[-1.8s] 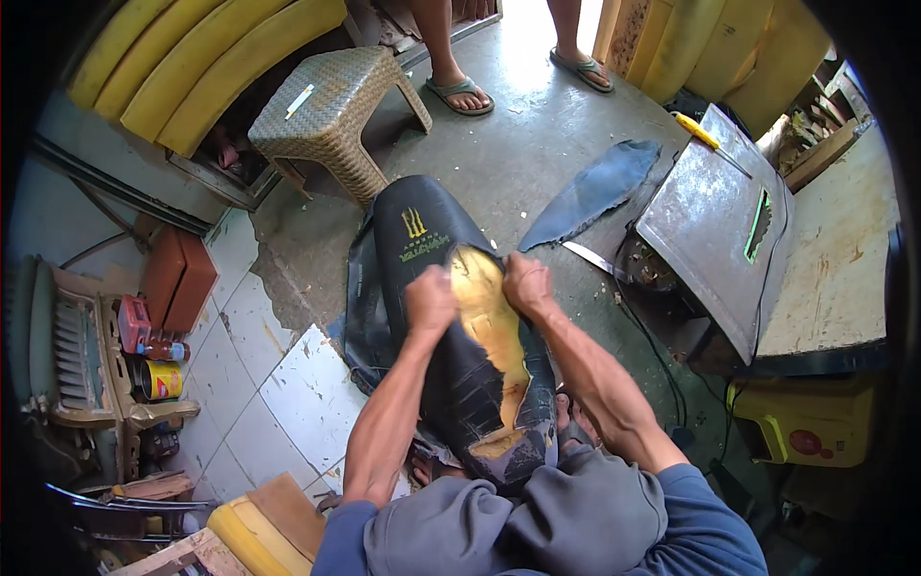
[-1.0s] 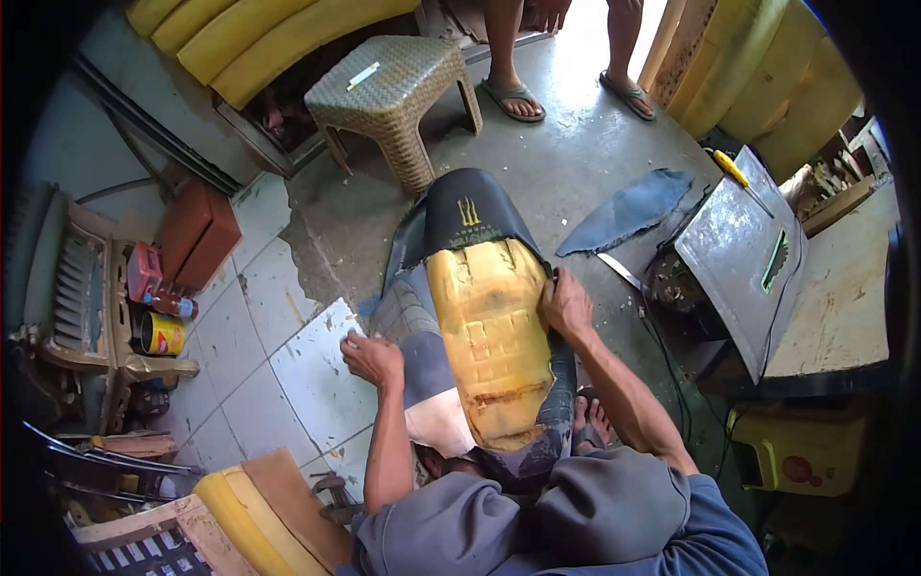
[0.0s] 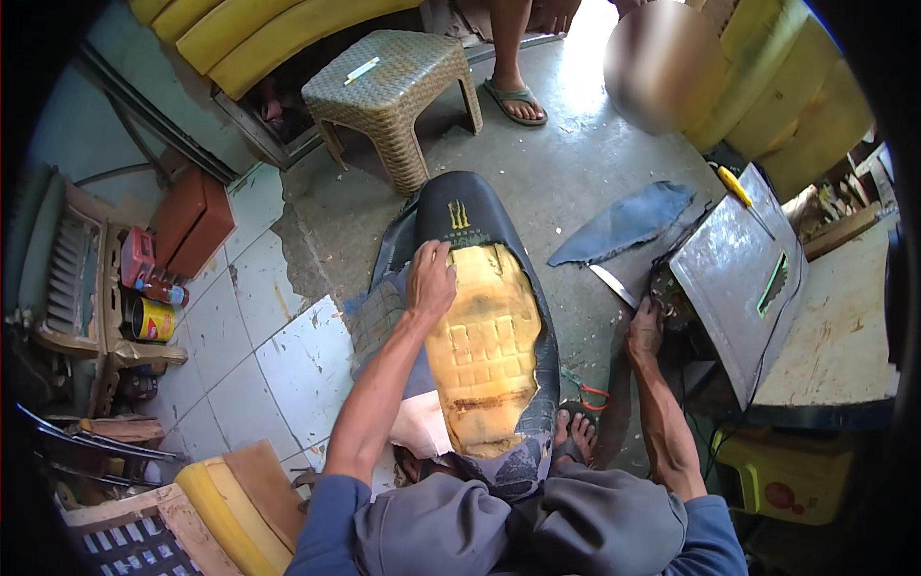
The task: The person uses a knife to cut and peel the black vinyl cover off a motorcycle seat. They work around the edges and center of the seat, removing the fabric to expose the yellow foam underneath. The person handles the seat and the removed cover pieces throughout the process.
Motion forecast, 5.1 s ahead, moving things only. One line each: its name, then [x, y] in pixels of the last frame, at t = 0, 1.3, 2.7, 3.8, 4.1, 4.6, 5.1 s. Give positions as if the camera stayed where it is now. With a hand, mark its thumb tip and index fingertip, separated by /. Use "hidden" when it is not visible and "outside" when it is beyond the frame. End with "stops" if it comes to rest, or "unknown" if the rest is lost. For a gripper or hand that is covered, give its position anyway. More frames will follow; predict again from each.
motorcycle seat with black vinyl cover: [468, 328] [468, 315] [473, 310] [475, 315] [491, 320] [491, 320] [473, 306]
yellow seat foam: [486, 343] [481, 334] [490, 321] [490, 320] [504, 323] [504, 323] [485, 309]
long knife with black handle: [629, 298] [475, 241] [503, 239] [480, 202] [478, 179] [478, 185] [591, 233]
left hand: [453, 268]/[447, 242] [408, 221]/[418, 221] [440, 220]/[439, 209] [423, 206]/[423, 224] [419, 207]/[424, 219] [432, 215]/[435, 222] [454, 208]/[422, 198]
right hand: [640, 318]/[648, 297] [478, 276]/[487, 243] [527, 271]/[509, 240] [469, 220]/[473, 197] [458, 192]/[464, 183] [473, 204]/[476, 186] [553, 251]/[570, 224]

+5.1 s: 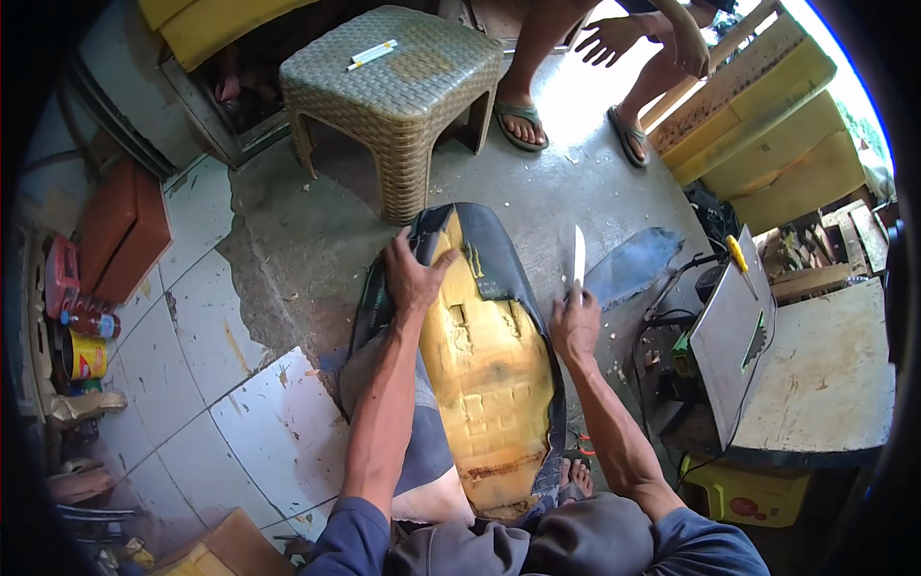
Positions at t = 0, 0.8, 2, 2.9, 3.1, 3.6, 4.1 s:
motorcycle seat with black vinyl cover: [468, 363] [456, 362] [467, 361] [551, 413] stops
yellow seat foam: [482, 367] [460, 362] [472, 361] [556, 412] stops
long knife with black handle: [578, 276] [564, 289] stops
left hand: [449, 248]/[406, 229] [388, 229]/[390, 246] [409, 222]/[400, 235] [452, 194]/[473, 193] [448, 199]/[422, 180] [431, 269]/[455, 291] [442, 397]/[408, 386]
right hand: [551, 302]/[571, 275] [509, 240]/[515, 256] [486, 208]/[486, 210] [695, 238]/[683, 204] [691, 234]/[679, 202] [692, 239]/[677, 203] [673, 222]/[651, 204]

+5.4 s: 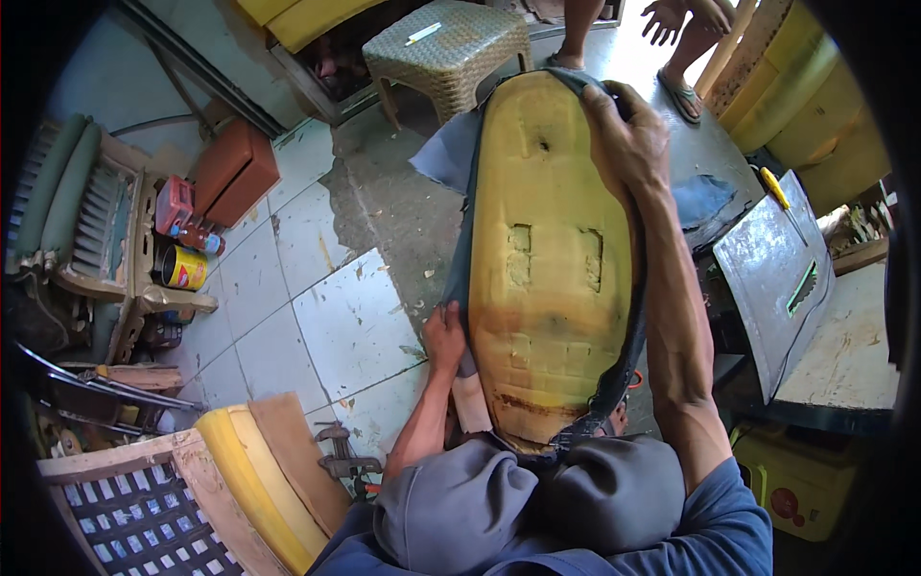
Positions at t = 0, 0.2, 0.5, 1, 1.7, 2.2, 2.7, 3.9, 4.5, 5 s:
motorcycle seat with black vinyl cover: [550, 266] [550, 264] [543, 275] [535, 275] [534, 280] [525, 285] [530, 284] [522, 263] [510, 265] [509, 264]
yellow seat foam: [551, 262] [551, 262] [541, 269] [536, 268] [539, 265] [532, 269] [535, 272] [523, 256] [510, 245] [509, 242]
long knife with black handle: [623, 228] [623, 228] [623, 228] [650, 231] [496, 262] [461, 285] [480, 294] [656, 329] stops
left hand: [454, 303]/[450, 305] [467, 300]/[453, 274] [475, 270]/[463, 256] [460, 254]/[444, 248] [469, 259]/[463, 263] [416, 281]/[412, 286] [402, 304]/[401, 316] [437, 333]/[442, 318] [451, 272]/[444, 253] [499, 407]/[497, 382]
right hand: [593, 91]/[603, 89] [606, 113]/[608, 101] [629, 189]/[632, 182] [641, 255]/[648, 255] [515, 297]/[510, 259] [485, 320]/[483, 294] [512, 326]/[514, 295] [585, 316]/[600, 298] [536, 403]/[529, 360] [522, 406]/[512, 370]

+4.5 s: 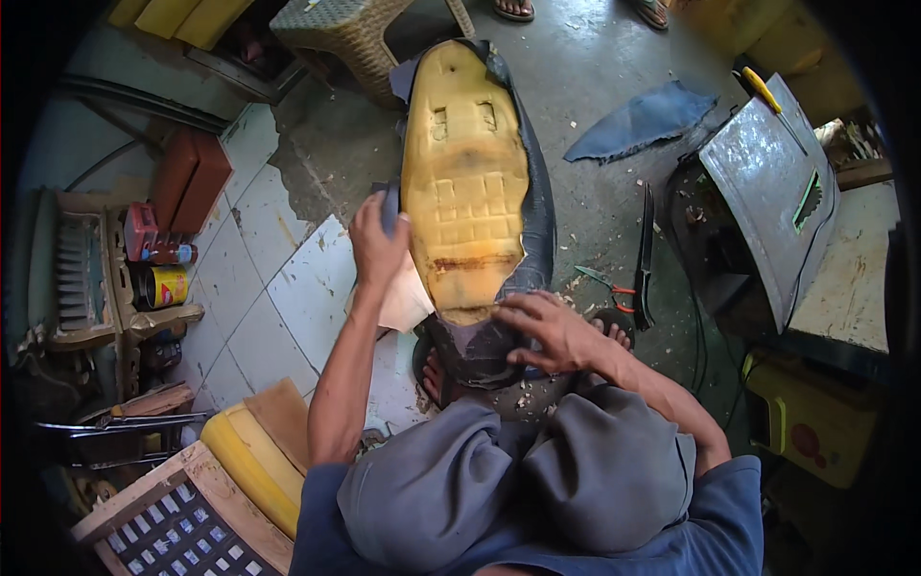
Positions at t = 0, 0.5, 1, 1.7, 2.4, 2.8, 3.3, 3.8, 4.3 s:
motorcycle seat with black vinyl cover: [468, 202] [468, 201] [468, 200] [490, 209] [518, 173] [518, 190] [529, 196] [543, 132] [546, 134]
yellow seat foam: [463, 180] [464, 177] [465, 177] [484, 185] [519, 131] [519, 145] [522, 157] [540, 108] [543, 115]
long knife with black handle: [645, 256] [645, 256] [645, 256] [645, 256] [645, 256] [645, 256] [645, 256] [654, 251] [602, 243]
left hand: [406, 221]/[396, 202] [481, 358]/[474, 332] [481, 349]/[477, 329] [520, 410]/[473, 392] [475, 287]/[448, 265] [498, 426]/[476, 291] [525, 421]/[482, 340] [597, 266]/[583, 248] [591, 264]/[588, 256]
right hand: [519, 351]/[504, 304] [506, 354]/[489, 316] [499, 342]/[491, 325] [547, 405]/[564, 371] [571, 394]/[591, 273] [563, 414]/[594, 308] [613, 339]/[632, 212] [646, 286]/[653, 282] [598, 300]/[610, 299]

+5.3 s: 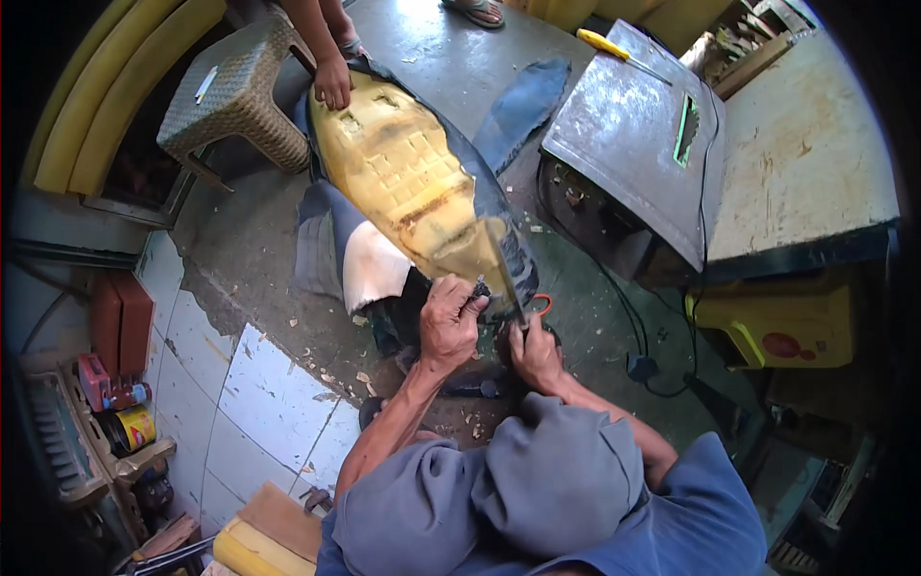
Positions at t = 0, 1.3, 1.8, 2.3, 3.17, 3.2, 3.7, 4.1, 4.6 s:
motorcycle seat with black vinyl cover: [410, 194] [429, 200] [420, 200] [407, 208] [387, 236] [387, 234] [386, 240] stops
yellow seat foam: [403, 180] [426, 193] [420, 194] [409, 203] [399, 214] [398, 212] hidden hidden hidden
long knife with black handle: [509, 285] [566, 279] stops
red-handled pliers: [540, 302] [540, 302] [540, 302] [540, 302] [540, 302] [540, 302] [513, 298] [519, 291] [535, 257]
left hand: [483, 301]/[476, 296] [472, 353]/[468, 340] [456, 340]/[465, 318] [402, 297]/[399, 305] [390, 290]/[410, 267] [388, 287]/[411, 265] [441, 314]/[446, 336] [443, 313]/[449, 333] [371, 273]/[328, 283]
right hand: [517, 330]/[529, 326] [546, 248]/[545, 254] [531, 251]/[520, 259] [522, 267]/[519, 283] [502, 309]/[474, 315] [501, 311]/[473, 318] [512, 309]/[511, 311] [520, 304]/[521, 286] [522, 285]/[536, 250]

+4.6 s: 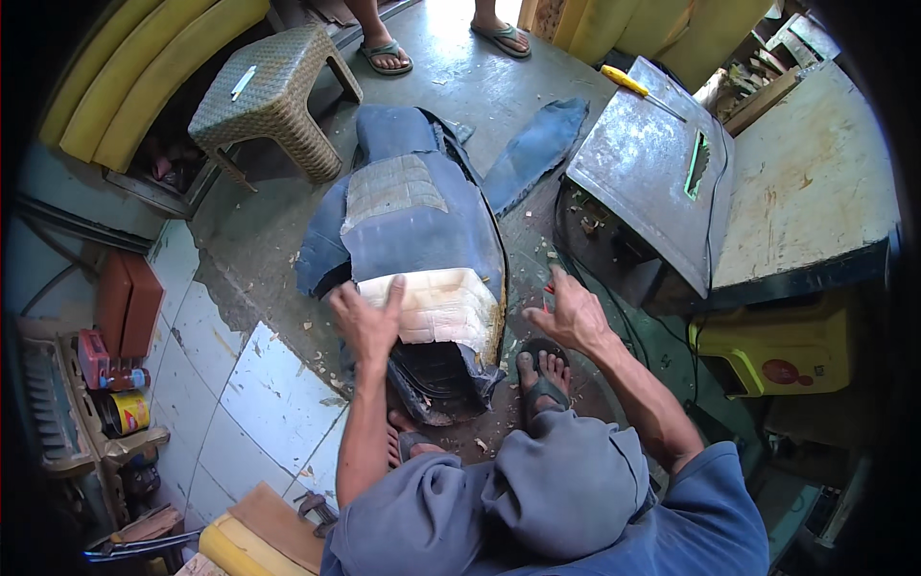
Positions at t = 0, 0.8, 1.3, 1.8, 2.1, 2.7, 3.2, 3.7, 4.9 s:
red-handled pliers: [553, 281] [541, 264] [522, 272] [520, 284] [522, 292] [515, 315] [510, 361] [521, 373] [587, 345]
left hand: [396, 282]/[352, 287] [389, 291]/[377, 290] [390, 290]/[374, 285] [386, 289]/[372, 281] [386, 289]/[370, 280] [383, 287]/[370, 281] [383, 288]/[367, 280] [378, 287]/[366, 281] [472, 350]/[458, 307]
right hand: [540, 305]/[555, 273] [548, 287]/[541, 263] [536, 291]/[532, 269] [531, 302]/[523, 283] [540, 307]/[542, 298] [534, 340]/[532, 331] [530, 377]/[512, 361] [531, 382]/[504, 376] [485, 347]/[490, 306]

